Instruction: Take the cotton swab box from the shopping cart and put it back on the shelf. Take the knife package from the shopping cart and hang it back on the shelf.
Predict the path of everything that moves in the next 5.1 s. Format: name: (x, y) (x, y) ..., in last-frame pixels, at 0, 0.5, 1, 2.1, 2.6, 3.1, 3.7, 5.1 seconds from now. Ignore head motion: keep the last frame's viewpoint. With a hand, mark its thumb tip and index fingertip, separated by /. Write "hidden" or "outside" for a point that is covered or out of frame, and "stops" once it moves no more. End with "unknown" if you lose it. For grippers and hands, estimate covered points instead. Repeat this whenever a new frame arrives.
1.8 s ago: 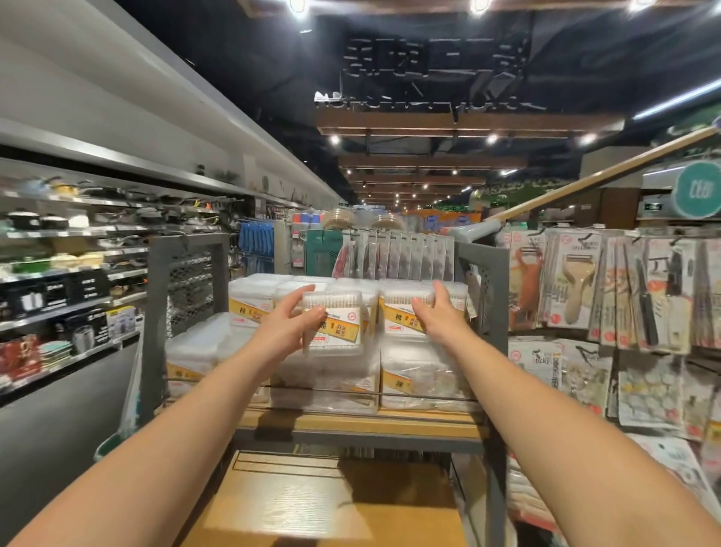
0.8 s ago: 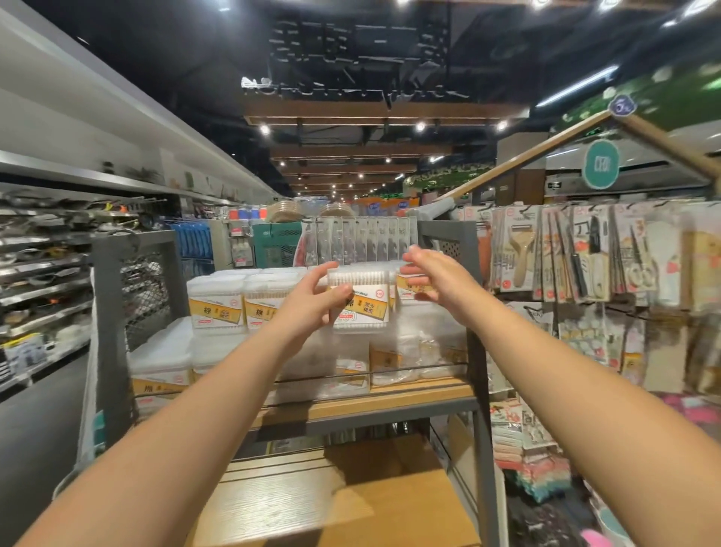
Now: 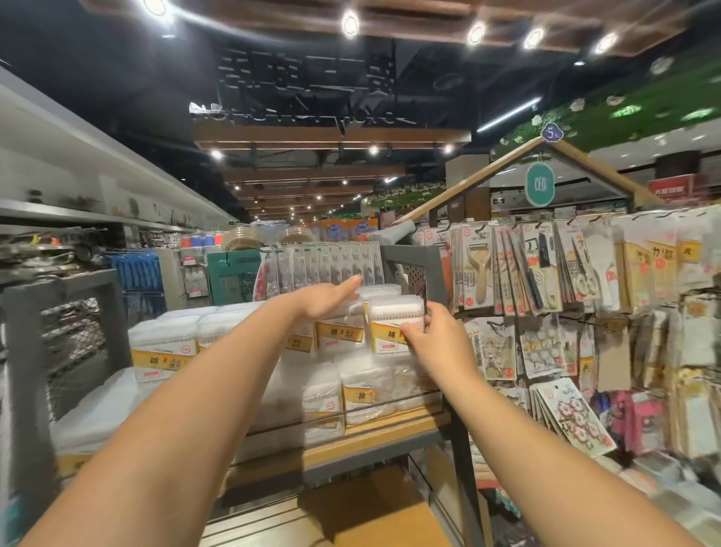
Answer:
left hand: (360, 275)/(357, 295) (359, 283)/(357, 294) (354, 288)/(354, 295) outside outside outside outside outside
right hand: (400, 322)/(417, 310) (376, 326)/(430, 296) (387, 309)/(430, 293) outside outside outside outside outside

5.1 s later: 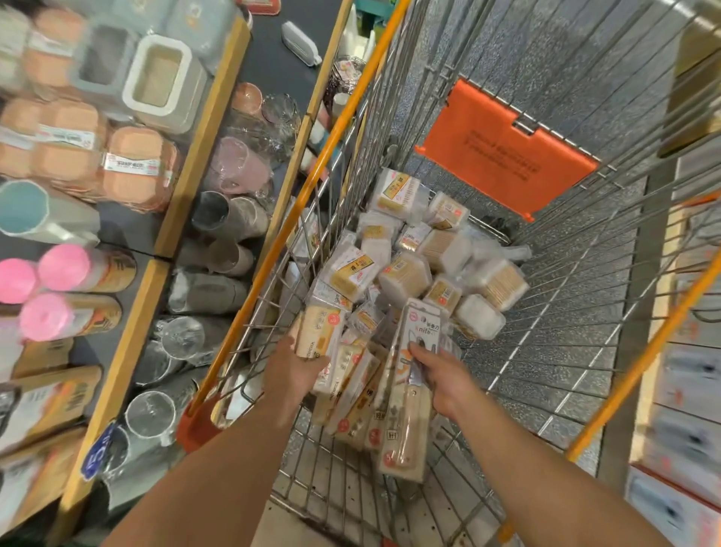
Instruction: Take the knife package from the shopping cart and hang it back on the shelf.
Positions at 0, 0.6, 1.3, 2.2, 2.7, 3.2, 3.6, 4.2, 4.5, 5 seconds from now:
packaged knife with wooden handle: (394, 378) (397, 391) (403, 534) outside hidden hidden hidden hidden hidden hidden
packaged knife with wooden handle: (411, 389) (420, 407) (437, 504) outside outside outside outside outside hidden hidden
flat toothpick pack with yellow stripe: (319, 338) (340, 348) (294, 535) hidden hidden hidden hidden hidden hidden hidden
left hand: (330, 356)/(302, 346) (341, 351)/(327, 354) outside/(238, 546) unknown
right hand: (404, 352)/(403, 350) (399, 360)/(401, 357) (363, 478)/(362, 475) unknown

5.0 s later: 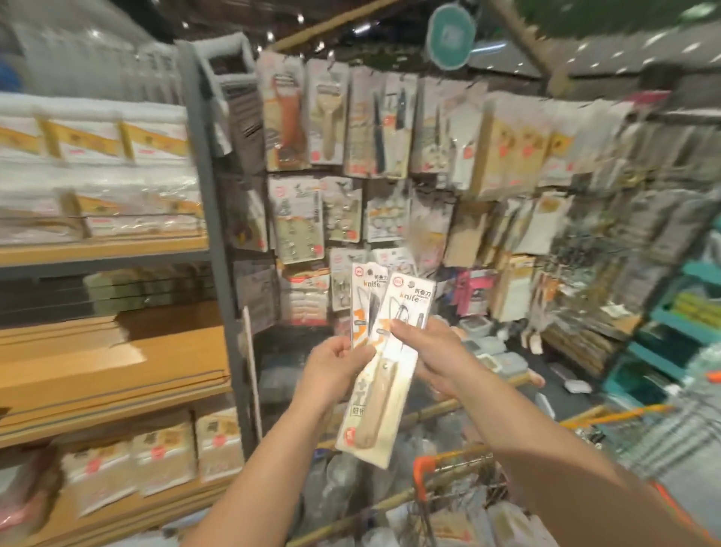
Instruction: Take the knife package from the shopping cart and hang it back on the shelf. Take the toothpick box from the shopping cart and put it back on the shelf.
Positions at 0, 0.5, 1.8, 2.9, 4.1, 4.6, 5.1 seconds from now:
packaged knife with wooden handle: (363, 344) (403, 216) (345, 143) (381, 127) hidden hidden hidden
packaged knife with wooden handle: (389, 370) (426, 231) (370, 131) (361, 148) hidden hidden hidden
left hand: (381, 351)/(369, 356) (404, 209)/(404, 226) (335, 130)/(337, 146) (371, 110)/(358, 88) (573, 385)/(576, 378) (510, 522)/(507, 520) outside
right hand: (388, 329)/(382, 321) (431, 203)/(435, 210) (380, 103)/(387, 105) (386, 123)/(385, 127) (616, 402)/(619, 409) outside outside

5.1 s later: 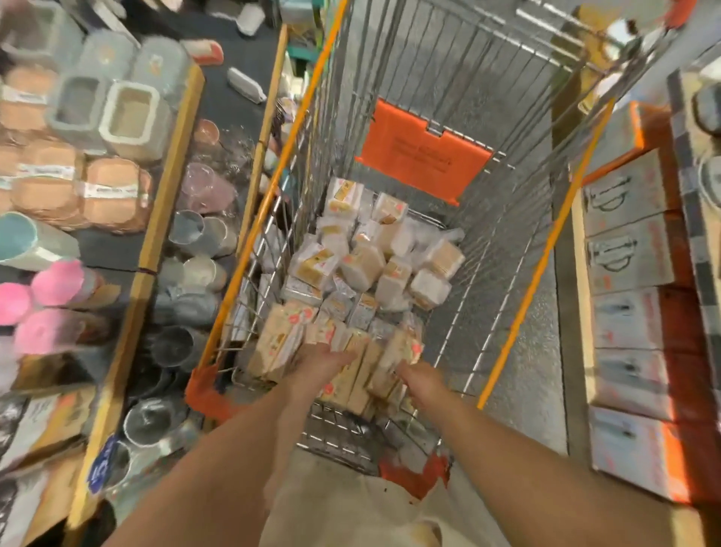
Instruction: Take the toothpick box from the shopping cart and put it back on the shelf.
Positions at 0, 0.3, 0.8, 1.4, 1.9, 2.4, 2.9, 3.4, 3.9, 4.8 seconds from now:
flat toothpick pack with yellow stripe: (394, 361) (396, 360) (392, 346) (395, 308) (398, 311) (398, 311) (398, 311) (398, 311) (398, 311) (381, 321)
flat toothpick pack with yellow stripe: (341, 361) (347, 363) (327, 350) (319, 343) (317, 344) (318, 320) (320, 321) (322, 300) (321, 309) (320, 314)
flat toothpick pack with yellow stripe: hidden hidden hidden (368, 376) (363, 386) (387, 329) (372, 309) (354, 300) (341, 314) (338, 315)
left hand: (357, 351)/(329, 348) (355, 368)/(325, 359) (334, 344)/(315, 334) (323, 337)/(311, 333) (314, 334)/(310, 333) (320, 316)/(321, 312) (307, 307)/(318, 309) (342, 304)/(327, 304) (342, 322)/(333, 313) (341, 326)/(338, 314)
right hand: (397, 371)/(401, 381) (389, 367)/(394, 380) (375, 354)/(372, 374) (382, 320)/(389, 329) (362, 378)/(368, 356) (395, 293)/(392, 293) (402, 295)/(398, 287) (360, 326)/(361, 317) (398, 320)/(362, 334) (392, 311)/(411, 327)

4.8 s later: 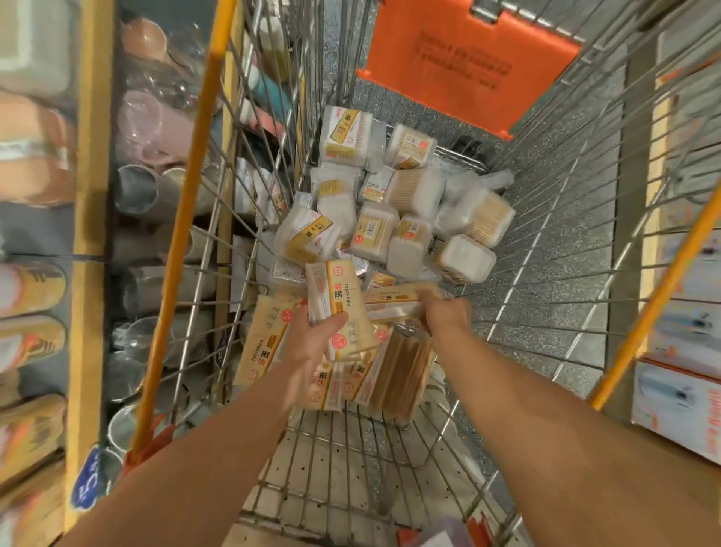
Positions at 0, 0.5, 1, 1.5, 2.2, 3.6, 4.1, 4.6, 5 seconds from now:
flat toothpick pack with yellow stripe: (400, 302) (450, 309) hidden hidden hidden hidden hidden hidden hidden
flat toothpick pack with yellow stripe: (319, 305) (322, 316) outside hidden hidden outside outside outside hidden
flat toothpick pack with yellow stripe: (342, 308) (363, 344) hidden hidden hidden hidden hidden hidden hidden
left hand: (347, 319)/(343, 305) (379, 346)/(335, 319) outside unknown
right hand: (414, 288)/(439, 303) (448, 328)/(471, 300) outside unknown

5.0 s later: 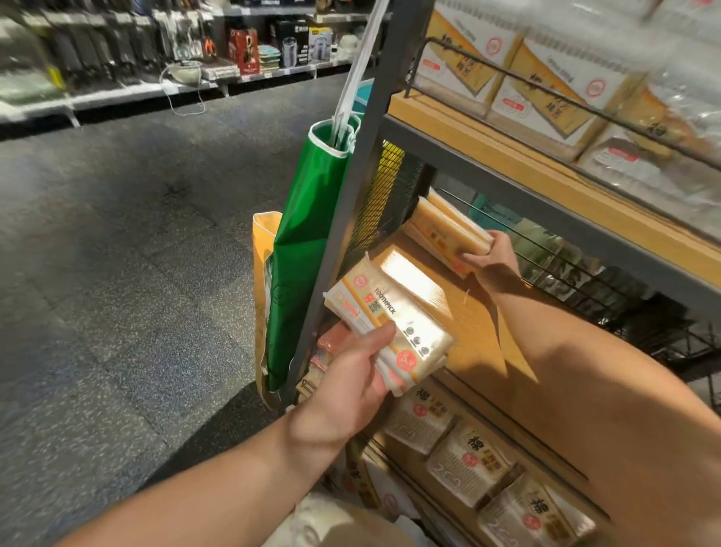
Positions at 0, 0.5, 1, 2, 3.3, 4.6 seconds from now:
flat toothpick pack with yellow stripe: (446, 238) (449, 231) (432, 252) (432, 252) (442, 237) (446, 238)
flat toothpick pack with yellow stripe: (374, 336) (350, 366) (396, 357) (421, 314) (430, 308) (430, 308)
flat toothpick pack with yellow stripe: (390, 323) (378, 320) (401, 312) (424, 304) (424, 300) (456, 279)
left hand: (404, 331)/(406, 313) (389, 326)/(391, 314) (414, 317)/(414, 307) (430, 296)/(422, 263) (412, 304)/(415, 266) (435, 291)/(440, 267)
right hand: (455, 255)/(480, 235) (456, 239)/(473, 246) (466, 273)/(434, 284) (442, 307)/(437, 286) (475, 235)/(473, 243) (487, 249)/(474, 259)

